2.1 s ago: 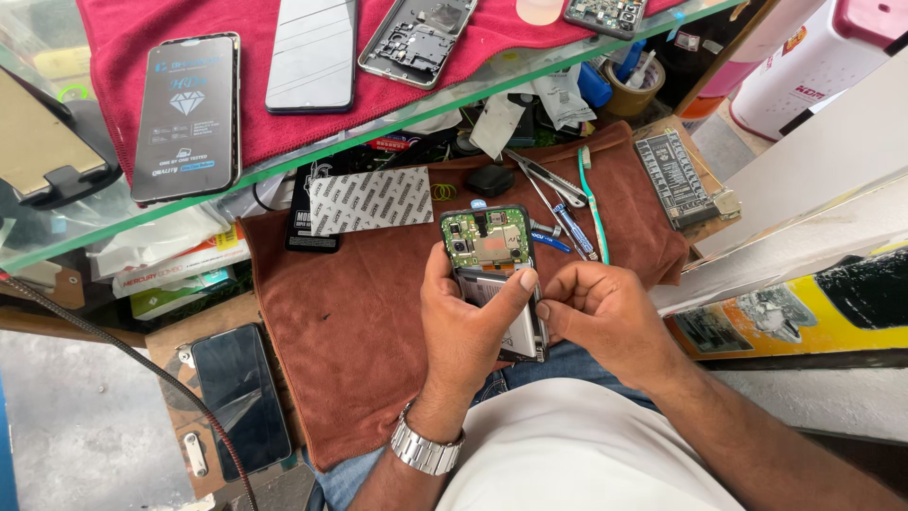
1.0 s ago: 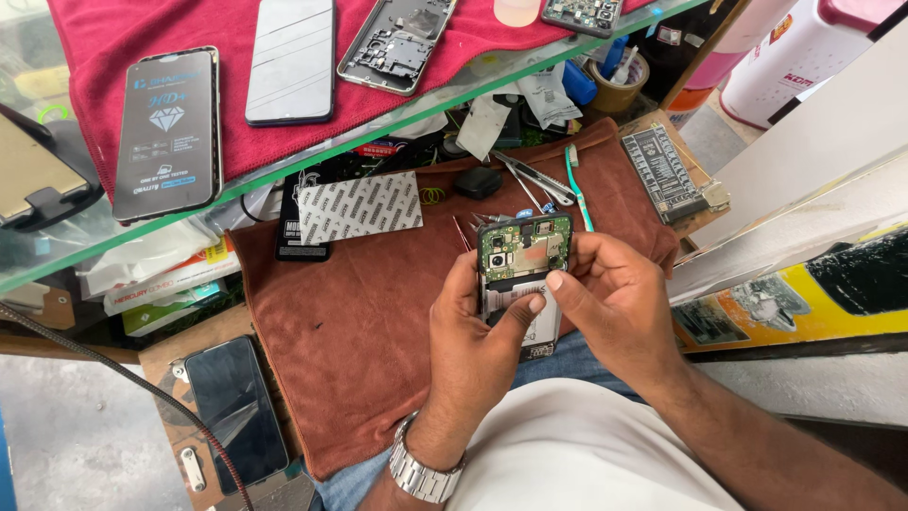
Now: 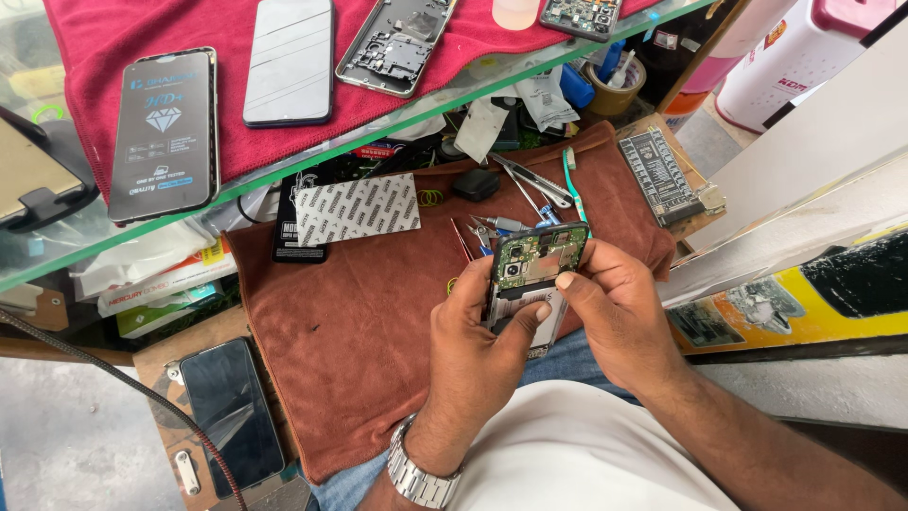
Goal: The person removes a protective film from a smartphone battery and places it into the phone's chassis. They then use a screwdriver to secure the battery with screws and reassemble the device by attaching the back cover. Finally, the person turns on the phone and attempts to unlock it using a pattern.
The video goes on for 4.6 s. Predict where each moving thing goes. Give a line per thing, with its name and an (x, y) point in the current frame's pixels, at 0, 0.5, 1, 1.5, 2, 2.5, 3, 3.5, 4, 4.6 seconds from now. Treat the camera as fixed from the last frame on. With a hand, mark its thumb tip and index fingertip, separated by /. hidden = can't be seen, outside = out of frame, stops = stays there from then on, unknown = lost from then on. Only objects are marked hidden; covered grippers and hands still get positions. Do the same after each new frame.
smartphone with open back: (533, 284) (487, 275) (493, 295) (473, 302) (491, 327) stops
clear JK REAL protective film: hidden hidden hidden (473, 302) (491, 327) stops
left hand: (547, 303)/(527, 265) (502, 277)/(472, 243) (469, 298)/(464, 218) (467, 285)/(464, 265) (493, 308)/(488, 259) (493, 307)/(483, 268) stops
right hand: (563, 278)/(544, 267) (526, 319)/(539, 235) (549, 377)/(506, 297) (571, 352)/(561, 333) (555, 335)/(534, 338) stops

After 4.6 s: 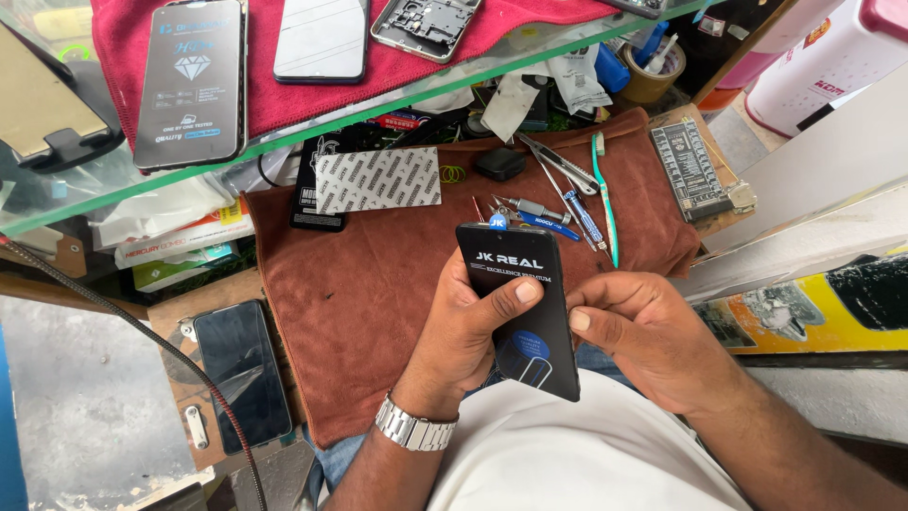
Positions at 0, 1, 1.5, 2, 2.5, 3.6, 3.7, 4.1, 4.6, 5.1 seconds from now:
smartphone with open back: (519, 307) (520, 306) (520, 306) (520, 304) (521, 296) (522, 267) (516, 267) (486, 254) (495, 254) (500, 255)
clear JK REAL protective film: (519, 307) (520, 306) (520, 306) (520, 304) (521, 296) (522, 267) (516, 267) (486, 254) (495, 254) (500, 255)
left hand: (531, 284)/(523, 246) (531, 281)/(525, 245) (531, 280)/(525, 245) (532, 280)/(526, 244) (530, 264)/(523, 239) (507, 247)/(563, 232) (495, 242)/(554, 227) (454, 235)/(514, 214) (426, 234)/(533, 217) (407, 232)/(533, 211)
right hand: (584, 320)/(562, 316) (586, 316)/(562, 312) (586, 315)/(563, 313) (585, 313)/(563, 311) (583, 297)/(560, 295) (557, 285)/(532, 269) (555, 284)/(531, 267) (557, 294)/(535, 280) (555, 293)/(539, 308) (562, 293)/(533, 294)

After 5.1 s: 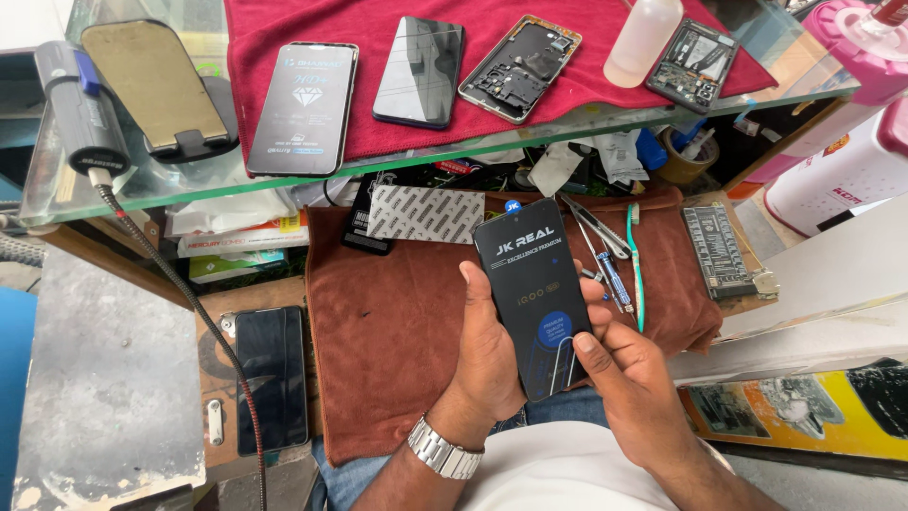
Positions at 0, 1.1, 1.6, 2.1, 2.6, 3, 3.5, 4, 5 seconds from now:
smartphone with open back: (536, 298) (506, 289) (526, 290) (532, 289) (550, 281) (534, 291) (554, 313) (558, 324) (553, 326)
clear JK REAL protective film: (536, 298) (506, 289) (526, 290) (532, 289) (550, 281) (534, 291) (554, 313) (558, 324) (553, 326)
left hand: (459, 265)/(572, 262) (422, 258)/(524, 248) (432, 259)/(570, 258) (442, 254)/(568, 252) (494, 251)/(542, 251) (538, 275)/(560, 260) (561, 299)/(589, 289) (539, 298)/(590, 315) (479, 278)/(573, 303)
right hand: (588, 340)/(560, 339) (564, 358)/(545, 341) (580, 347)/(546, 327) (576, 342)/(546, 338) (580, 316)/(549, 313) (573, 332)/(542, 330) (622, 287)/(618, 253) (583, 272)/(593, 255) (569, 288)/(618, 223)

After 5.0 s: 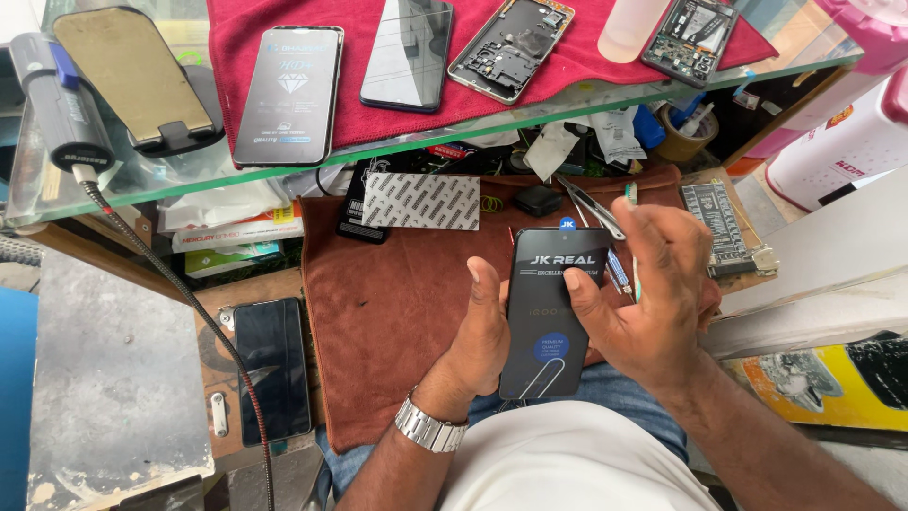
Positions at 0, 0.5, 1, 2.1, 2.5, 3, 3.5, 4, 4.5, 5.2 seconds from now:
smartphone with open back: (550, 312) (550, 310) (564, 330) (566, 336) (565, 336) (510, 293) (345, 238) (340, 239) (381, 254) (416, 270)
clear JK REAL protective film: (550, 312) (550, 310) (564, 330) (566, 336) (566, 335) (522, 296) (487, 347) (541, 349) (813, 233) hidden
left hand: (474, 264)/(572, 288) (462, 258)/(590, 268) (506, 284)/(606, 313) (519, 287)/(606, 326) (520, 283)/(603, 327) (434, 245)/(545, 254) (210, 238)/(375, 185) (202, 239)/(361, 173) (259, 235)/(389, 183) (306, 243)/(432, 214)
right hand: (567, 273)/(618, 206) (562, 313)/(597, 223) (576, 269)/(584, 260) (572, 282)/(588, 278) (585, 249)/(586, 265) (547, 325)/(555, 318) (564, 399)/(564, 386) (650, 375)/(634, 356) (894, 274)/outside (758, 446)/(769, 463)

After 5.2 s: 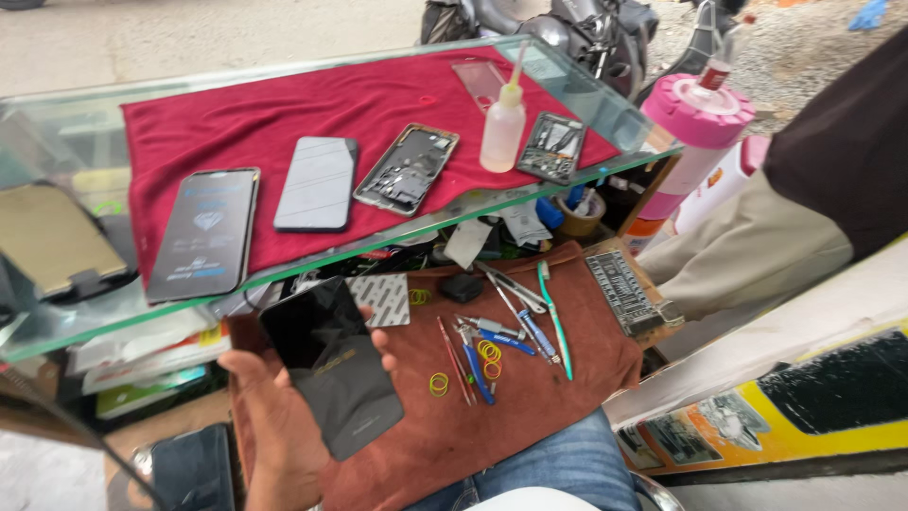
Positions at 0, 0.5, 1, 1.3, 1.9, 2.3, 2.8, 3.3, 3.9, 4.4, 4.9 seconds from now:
smartphone with open back: (331, 366) (310, 353) (308, 340) (324, 338) (365, 340) (385, 342) (428, 358) (432, 368) (460, 382) (481, 395) (402, 406)
black motherboard cover plate: (400, 182) (400, 182) (400, 182) (394, 174) (429, 122) (471, 188) (532, 319) (532, 337) (528, 310) (513, 302) (594, 287)
left hand: (216, 358)/(347, 311) (187, 354)/(338, 292) (195, 338)/(336, 284) (215, 331)/(358, 286) (276, 318)/(398, 292) (337, 320)/(407, 292) (426, 335)/(422, 303) (424, 346)/(428, 307) (460, 367)/(468, 329) (486, 387)/(497, 348) (388, 350)/(435, 356)
right hand: (709, 485)/(722, 501) (563, 380)/(574, 385) (429, 224)/(432, 208) (409, 189)/(415, 160) (449, 121)/(443, 121) (497, 186)/(487, 171) (550, 305)/(551, 276) (575, 333)/(553, 309) (541, 322)/(537, 300) (510, 332)/(523, 294) (624, 296)/(623, 315)

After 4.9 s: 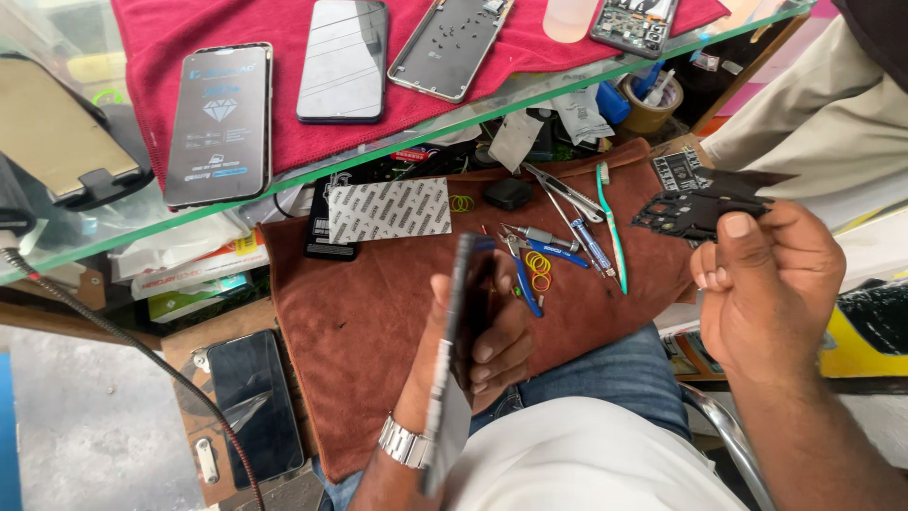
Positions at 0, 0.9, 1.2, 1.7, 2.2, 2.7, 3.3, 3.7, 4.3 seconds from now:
smartphone with open back: (454, 358) (533, 335) (536, 330) (548, 347) (548, 347) (547, 343) (565, 342) (564, 344) (552, 348)
black motherboard cover plate: (702, 207) (688, 250) (652, 275) (557, 303) (557, 299) (549, 295) (569, 308) (569, 318) (557, 324)
left hand: (434, 291)/(493, 298) (527, 287)/(528, 265) (500, 281)/(559, 266) (500, 295)/(555, 246) (520, 289)/(566, 263) (550, 298)/(555, 258) (588, 325)/(585, 281) (573, 315)/(582, 296) (564, 316)/(565, 322)
right hand: (745, 220)/(736, 244) (688, 245)/(703, 241) (665, 297)/(686, 262) (594, 334)/(574, 314) (580, 338)/(565, 314) (609, 317)/(618, 260) (622, 307)/(614, 289) (624, 317)/(617, 305) (610, 328)/(604, 314)

